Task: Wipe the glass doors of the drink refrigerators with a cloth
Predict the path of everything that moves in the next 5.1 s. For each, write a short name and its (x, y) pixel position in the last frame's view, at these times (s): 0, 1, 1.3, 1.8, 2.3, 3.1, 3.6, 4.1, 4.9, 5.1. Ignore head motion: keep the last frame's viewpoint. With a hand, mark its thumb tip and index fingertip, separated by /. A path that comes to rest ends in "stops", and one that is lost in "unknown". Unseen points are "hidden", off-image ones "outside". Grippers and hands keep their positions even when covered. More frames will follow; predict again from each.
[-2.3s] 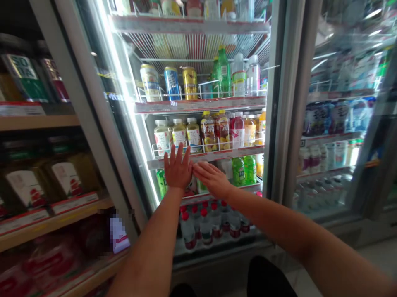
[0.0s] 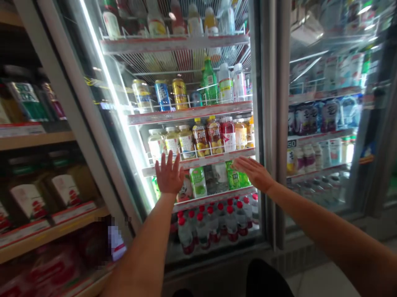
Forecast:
small pale cloth: (238, 165) (194, 136) (164, 133) (145, 151) (146, 173) (160, 145) (178, 149) (189, 153) (183, 133) (175, 129)
left hand: (182, 167)/(180, 154) (181, 168)/(179, 155) (180, 168)/(178, 156) (180, 173)/(177, 164) (157, 175)/(155, 169) (175, 161)/(172, 146) (188, 164)/(185, 148) (193, 164)/(193, 149) (191, 146)/(190, 131) (183, 142)/(184, 128)
right hand: (246, 171)/(234, 165) (200, 148)/(187, 138) (171, 141)/(156, 134) (154, 160)/(139, 154) (159, 178)/(147, 158) (198, 154)/(193, 139) (198, 157)/(193, 140) (196, 160)/(193, 141) (197, 160)/(191, 147) (197, 160)/(191, 147)

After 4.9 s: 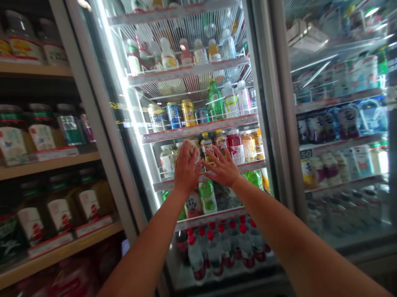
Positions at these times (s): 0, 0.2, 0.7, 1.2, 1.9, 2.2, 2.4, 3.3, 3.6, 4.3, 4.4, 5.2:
small pale cloth: (190, 149) (183, 146) (175, 156) (188, 159) (219, 206) (183, 174) (204, 186) (190, 175) (215, 195) (189, 172) (204, 182) (188, 161)
left hand: (199, 162)/(198, 147) (191, 157)/(191, 144) (186, 171)/(185, 157) (195, 175)/(198, 163) (211, 208)/(220, 202) (193, 189)/(198, 177) (205, 198)/(207, 184) (202, 193)/(197, 178) (215, 209)/(216, 192) (205, 185)/(196, 170) (214, 195)/(208, 178) (202, 174)/(194, 160)
right hand: (205, 174)/(199, 162) (205, 175)/(199, 162) (210, 167)/(204, 154) (210, 167)/(204, 155) (212, 167)/(204, 155) (212, 167)/(205, 155) (212, 168)/(205, 156) (212, 168)/(204, 156) (213, 168)/(205, 155) (213, 167)/(205, 154) (213, 167)/(205, 155) (211, 169)/(204, 158)

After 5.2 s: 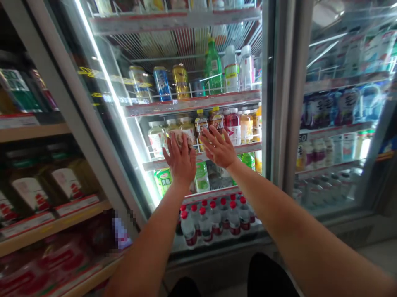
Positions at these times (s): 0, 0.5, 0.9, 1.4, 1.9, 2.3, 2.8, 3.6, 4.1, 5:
small pale cloth: (181, 139) (177, 131) (162, 126) (195, 124) (184, 125) (197, 116) (161, 131) (174, 150) (166, 125) (194, 122)
left hand: (196, 154)/(187, 139) (195, 146)/(187, 131) (183, 138)/(172, 124) (197, 134)/(196, 119) (191, 137)/(189, 121) (201, 124)/(205, 117) (179, 143)/(173, 129) (188, 162)/(182, 146) (185, 142)/(179, 126) (199, 135)/(199, 120)
right hand: (206, 149)/(198, 136) (205, 151)/(197, 140) (205, 151)/(196, 141) (205, 151)/(196, 144) (205, 151)/(195, 143) (204, 152)/(196, 148) (204, 150)/(201, 135) (207, 151)/(198, 140) (206, 154)/(196, 144) (205, 154)/(197, 147)

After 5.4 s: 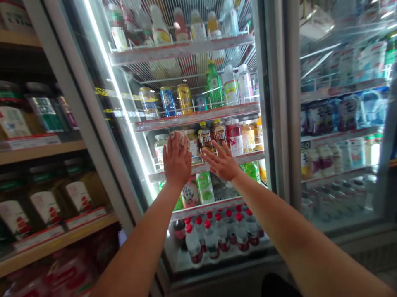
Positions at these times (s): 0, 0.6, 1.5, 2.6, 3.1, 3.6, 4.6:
small pale cloth: (180, 140) (206, 181) (214, 187) (185, 159) (194, 164) (198, 163) (202, 156)
left hand: (191, 154)/(188, 139) (208, 190)/(210, 177) (214, 197)/(218, 185) (199, 173)/(194, 159) (204, 178)/(202, 163) (205, 172)/(198, 157) (210, 170)/(206, 155)
right hand: (210, 164)/(199, 156) (211, 163)/(199, 155) (211, 163)/(200, 155) (211, 163)/(202, 150) (211, 163)/(202, 151) (207, 167)/(201, 156) (210, 172)/(205, 169)

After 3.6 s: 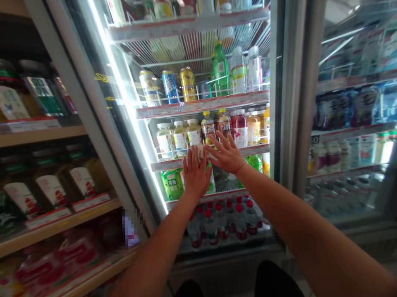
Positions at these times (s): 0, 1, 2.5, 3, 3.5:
small pale cloth: (200, 153) (205, 146) (212, 169) (213, 149) (211, 149)
left hand: (207, 163)/(201, 147) (213, 161)/(209, 146) (202, 174)/(191, 159) (204, 176)/(194, 161) (203, 176)/(197, 163)
right hand: (210, 158)/(204, 146) (213, 163)/(208, 160) (218, 175)/(204, 168) (218, 164)/(208, 153) (214, 163)/(202, 153)

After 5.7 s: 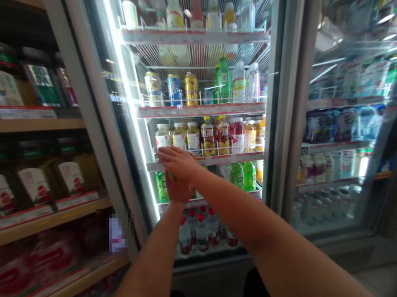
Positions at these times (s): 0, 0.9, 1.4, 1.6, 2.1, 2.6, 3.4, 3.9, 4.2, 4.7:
small pale cloth: (163, 154) (204, 148) (210, 161) (208, 173) (211, 169) (210, 158) (204, 147) (190, 149) (192, 137) (172, 147)
right hand: (165, 168)/(152, 162) (207, 160)/(196, 152) (214, 172)/(203, 165) (213, 181)/(201, 177) (218, 180)/(206, 174) (213, 170)/(203, 162) (208, 160)/(196, 150) (195, 156)/(184, 149) (194, 149)/(184, 141) (174, 156)/(165, 150)

